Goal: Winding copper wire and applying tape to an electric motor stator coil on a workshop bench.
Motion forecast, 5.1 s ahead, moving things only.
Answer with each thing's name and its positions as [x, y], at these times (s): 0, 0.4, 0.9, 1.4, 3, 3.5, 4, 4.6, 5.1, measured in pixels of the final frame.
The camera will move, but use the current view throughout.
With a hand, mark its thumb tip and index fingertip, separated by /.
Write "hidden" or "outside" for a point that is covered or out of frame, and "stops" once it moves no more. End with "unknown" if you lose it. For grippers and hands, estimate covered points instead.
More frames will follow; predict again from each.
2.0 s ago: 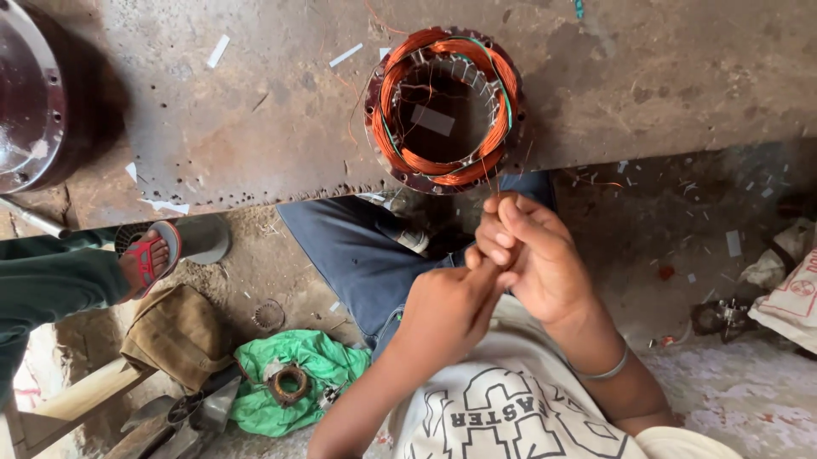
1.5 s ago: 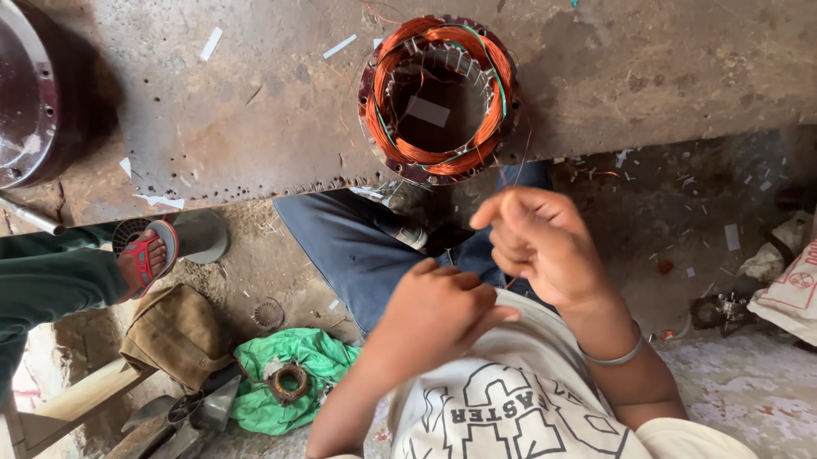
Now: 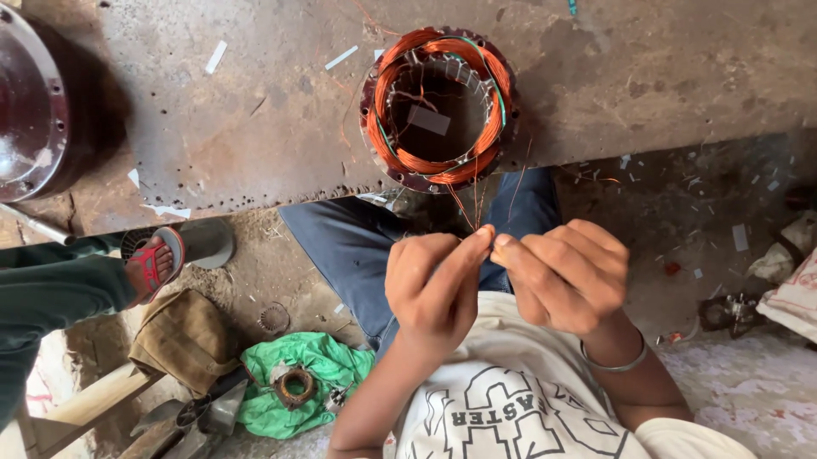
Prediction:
copper lead wire bunch: [480, 224] [480, 217] [476, 227] [476, 224] [317, 127] stops
copper lead wire bunch: hidden hidden hidden hidden hidden hidden hidden [468, 223] [473, 206]
left hand: [479, 248]/[484, 230] [480, 240]/[482, 232] [472, 249]/[476, 239] [469, 239]/[477, 229] [454, 252]/[437, 214] [492, 239]/[382, 162] [464, 227]/[457, 195] [480, 245]/[485, 266] [485, 277]/[483, 250]
right hand: [500, 243]/[506, 237] [505, 256]/[509, 248] [506, 221]/[502, 212] [506, 247]/[514, 223] [595, 112]/[552, 83] [571, 116]/[534, 18] [423, 143]/[451, 118] [520, 234]/[493, 228] [483, 229]/[475, 222]

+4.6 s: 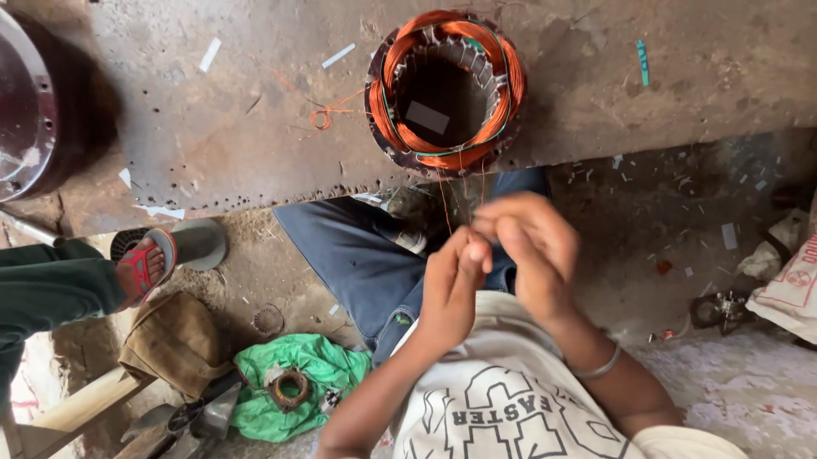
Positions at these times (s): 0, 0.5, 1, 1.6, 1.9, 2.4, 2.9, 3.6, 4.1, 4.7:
copper lead wire bunch: [465, 217] [470, 199] [461, 205] [451, 198] [448, 193] [449, 202] [456, 209] [461, 219] [469, 212] [460, 203]
left hand: [476, 238]/[481, 260] [481, 269]/[480, 242] [458, 228]/[466, 210] [450, 224]/[454, 206] [444, 211]/[448, 210] [434, 224]/[424, 224] [443, 220]/[424, 223] [456, 253]/[434, 255] [458, 252]/[481, 215] [455, 250]/[464, 213]
right hand: [516, 227]/[490, 222] [479, 222]/[471, 216] [512, 206]/[505, 198] [480, 241]/[479, 222] [468, 199]/[466, 190] [461, 208]/[457, 197] [485, 216]/[470, 188] [476, 204]/[455, 199] [490, 247]/[489, 241] [476, 224]/[473, 221]

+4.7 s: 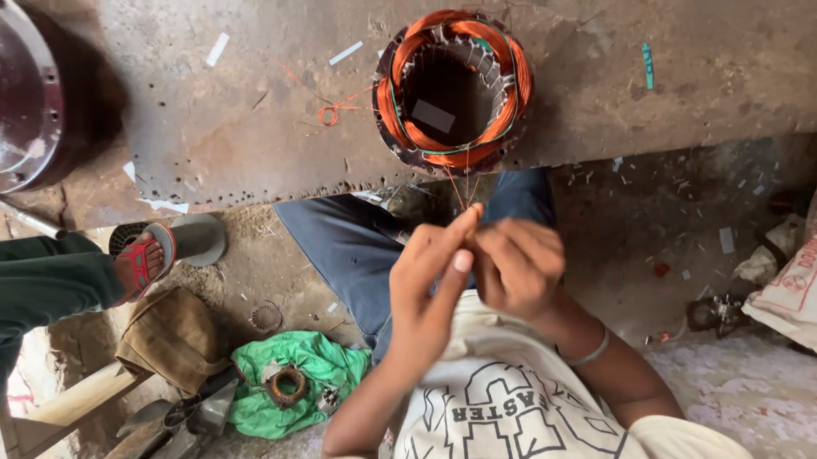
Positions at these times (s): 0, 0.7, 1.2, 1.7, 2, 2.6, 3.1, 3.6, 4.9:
motor stator with copper windings: [453, 92] [453, 92] [453, 92] [453, 92] [453, 92] [424, 93] stops
left hand: [462, 250]/[471, 214] [450, 228]/[441, 224] [449, 224]/[422, 228] [436, 230]/[425, 217] [451, 241]/[428, 201] [428, 191]/[346, 134] [459, 204]/[456, 189] [457, 178]/[437, 189] [472, 253]/[492, 208]
right hand: [482, 225]/[480, 222] [482, 207]/[477, 211] [480, 210]/[481, 192] [487, 208]/[478, 203] [602, 35]/[568, 11] [495, 189]/[509, 143] [429, 162]/[467, 114] [473, 275]/[469, 255] [483, 220]/[476, 211]

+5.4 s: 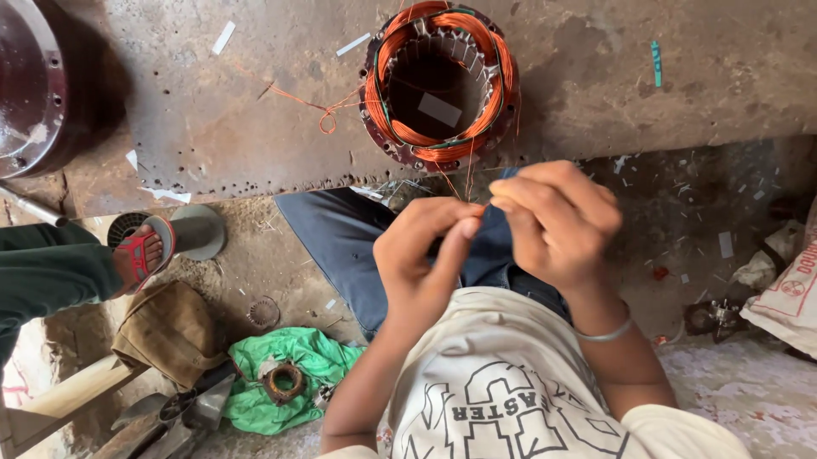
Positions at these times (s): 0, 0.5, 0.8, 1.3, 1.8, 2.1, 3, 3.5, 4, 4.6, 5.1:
motor stator with copper windings: [439, 87] [439, 87] [439, 87] [439, 87] [439, 87] [439, 87] [453, 89] [466, 90] stops
copper lead wire bunch: [466, 200] [461, 188] [460, 192] [456, 196] [461, 202] [459, 200] [397, 158] [356, 131] stops
copper lead wire bunch: hidden hidden hidden hidden hidden hidden hidden [485, 205] [483, 196] [498, 188] [488, 195]
left hand: [469, 220]/[474, 210] [466, 225]/[470, 200] [460, 208]/[462, 208] [446, 212]/[430, 225] [447, 213]/[419, 227] [452, 215]/[428, 229] [513, 247]/[406, 164] [473, 222]/[482, 214] [471, 214]/[501, 233] [476, 264]/[469, 260] [479, 229]/[495, 202]
right hand: [502, 190]/[501, 182] [482, 225]/[482, 213] [487, 203]/[486, 186] [466, 207]/[461, 197] [486, 203]/[470, 191] [474, 204]/[472, 207] [586, 155]/[586, 68] [467, 131]/[478, 99] [531, 282]/[520, 270] [510, 199]/[498, 203] [506, 230]/[510, 219]

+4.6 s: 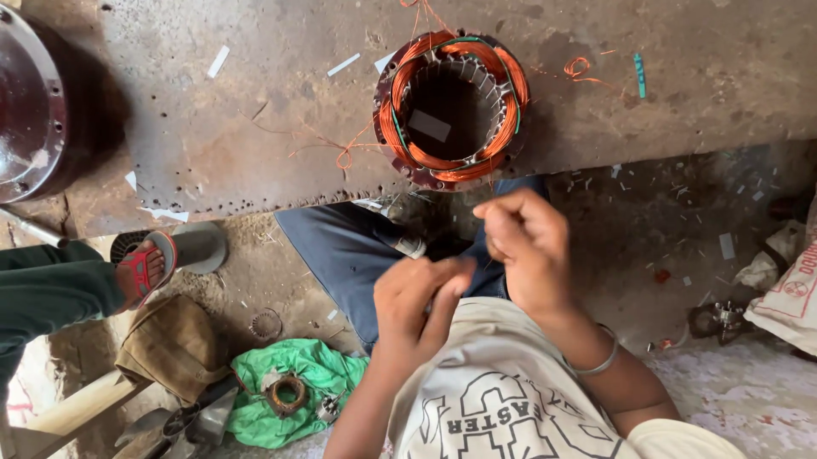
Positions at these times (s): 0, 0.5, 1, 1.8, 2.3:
copper lead wire bunch: [485, 204] [473, 212] [471, 209] [473, 206] [469, 217]
left hand: [467, 279]/[461, 274] [467, 244]/[480, 219] [464, 259]/[470, 222] [456, 234]/[456, 230] [449, 236]/[442, 238]
right hand: [497, 214]/[486, 217] [493, 245]/[496, 234] [484, 238]/[480, 233] [490, 204]/[485, 205] [477, 211]/[475, 201]

